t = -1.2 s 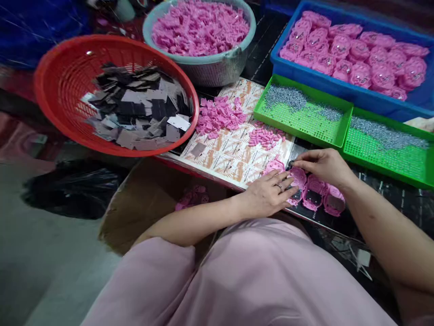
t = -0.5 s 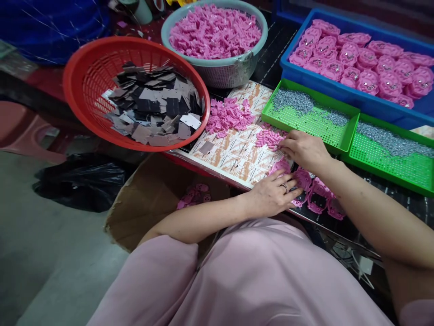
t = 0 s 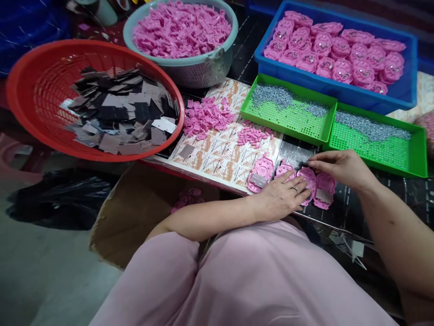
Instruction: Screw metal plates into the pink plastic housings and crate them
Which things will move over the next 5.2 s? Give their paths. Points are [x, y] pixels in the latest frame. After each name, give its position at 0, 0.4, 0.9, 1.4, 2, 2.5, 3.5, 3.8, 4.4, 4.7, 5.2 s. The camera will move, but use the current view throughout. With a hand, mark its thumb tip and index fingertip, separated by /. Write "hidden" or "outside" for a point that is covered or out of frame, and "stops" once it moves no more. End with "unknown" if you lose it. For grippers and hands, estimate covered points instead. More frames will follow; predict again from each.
left hand: [304, 208]/[311, 191] [303, 205]/[309, 191] [302, 201]/[306, 194] [319, 210]/[327, 199] [314, 204]/[323, 197] [315, 205]/[325, 199] [313, 195]/[324, 184] [227, 114]/[229, 103] [232, 143]/[234, 136] [244, 173]/[245, 165] [245, 154]/[246, 154]
right hand: [308, 163]/[307, 163] [297, 165]/[302, 165] [281, 140]/[275, 141] unknown

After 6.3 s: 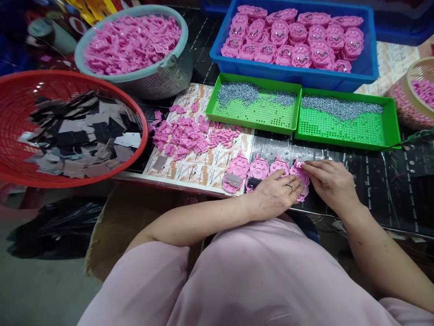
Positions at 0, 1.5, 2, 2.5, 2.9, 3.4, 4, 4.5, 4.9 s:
small pink plastic piece: hidden hidden hidden hidden hidden [276, 173] [278, 163] [279, 165] hidden
left hand: [301, 198]/[303, 187] [299, 194]/[303, 187] [249, 157]/[257, 158] [200, 146]/[201, 145] [205, 149]/[205, 148] [269, 178]/[271, 171] [276, 195]/[281, 186] [273, 192]/[277, 183] [200, 142]/[202, 137]

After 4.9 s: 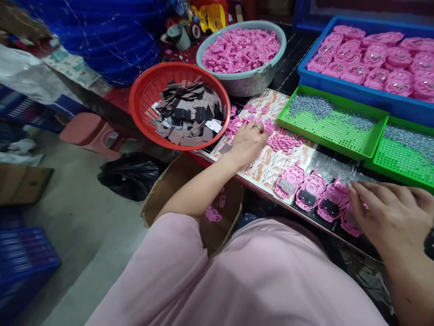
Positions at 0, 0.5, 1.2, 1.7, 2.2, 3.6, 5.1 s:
small pink plastic piece: hidden [319, 160] [316, 174] [316, 174] [314, 175] hidden hidden
small pink plastic piece: hidden hidden hidden hidden hidden [296, 181] [295, 170]
left hand: [263, 139]/[265, 136] [319, 163]/[319, 155] [304, 202]/[310, 196] [307, 203]/[312, 196] [307, 204]/[311, 197] [296, 186]/[303, 179] [286, 199]/[291, 182]
right hand: [347, 190]/[353, 187] [333, 188]/[336, 172] [324, 181]/[320, 176] [317, 182]/[319, 180] [318, 175]/[321, 180] [303, 194]/[297, 184] [303, 171]/[306, 171]

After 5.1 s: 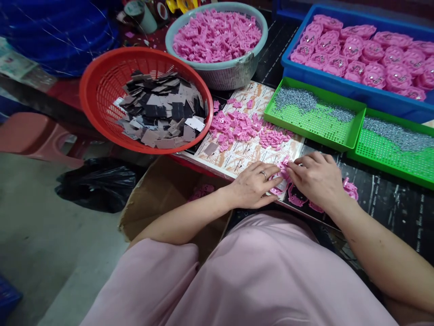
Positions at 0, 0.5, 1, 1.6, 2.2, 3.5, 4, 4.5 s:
grey electric screwdriver: hidden hidden hidden [425, 83] hidden [390, 88] [381, 58] [394, 76]
pink housing with grey plate: [280, 177] [286, 176] [299, 158] [299, 154] stops
left hand: [279, 196]/[282, 179] [282, 191]/[288, 164] [295, 176]/[296, 150] [299, 175]/[298, 152] stops

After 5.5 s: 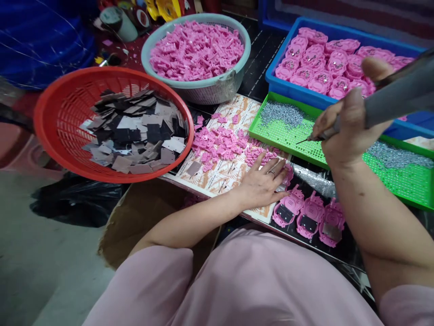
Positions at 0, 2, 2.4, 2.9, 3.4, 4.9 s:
grey electric screwdriver: [383, 105] [418, 125] [403, 109] [409, 159] [400, 165] outside
pink housing with grey plate: [285, 177] [270, 165] stops
pink housing with black plate: [288, 207] [288, 207] [294, 193] [296, 190] [296, 191] hidden
pink housing with black plate: [310, 216] [310, 216] [310, 216] [310, 216] [310, 216] [315, 203]
left hand: [289, 193]/[287, 170] [284, 230]/[300, 197] [296, 215]/[300, 180] [297, 211]/[301, 178] [297, 212]/[299, 179] [315, 222]/[320, 195]
right hand: [353, 89]/[371, 65] [400, 103]/[412, 77] [360, 105]/[364, 101] [426, 124]/outside [348, 155]/[356, 149] outside

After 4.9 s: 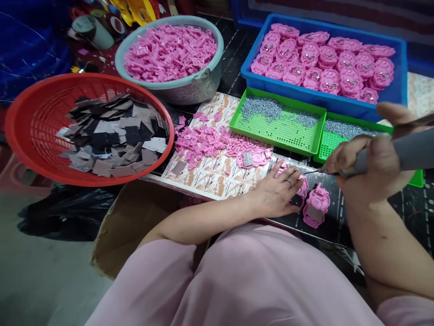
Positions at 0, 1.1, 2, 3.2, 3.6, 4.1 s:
grey electric screwdriver: [390, 157] [398, 186] [431, 219] [417, 126] [384, 104] [391, 100]
left hand: [299, 208]/[302, 182] [305, 190]/[302, 178] [309, 193]/[300, 189] [299, 208]/[303, 185] stops
right hand: [377, 135]/[387, 108] [413, 172]/[382, 148] outside [400, 103]/[414, 85] [347, 96]/[353, 92] [342, 100]/[346, 100]

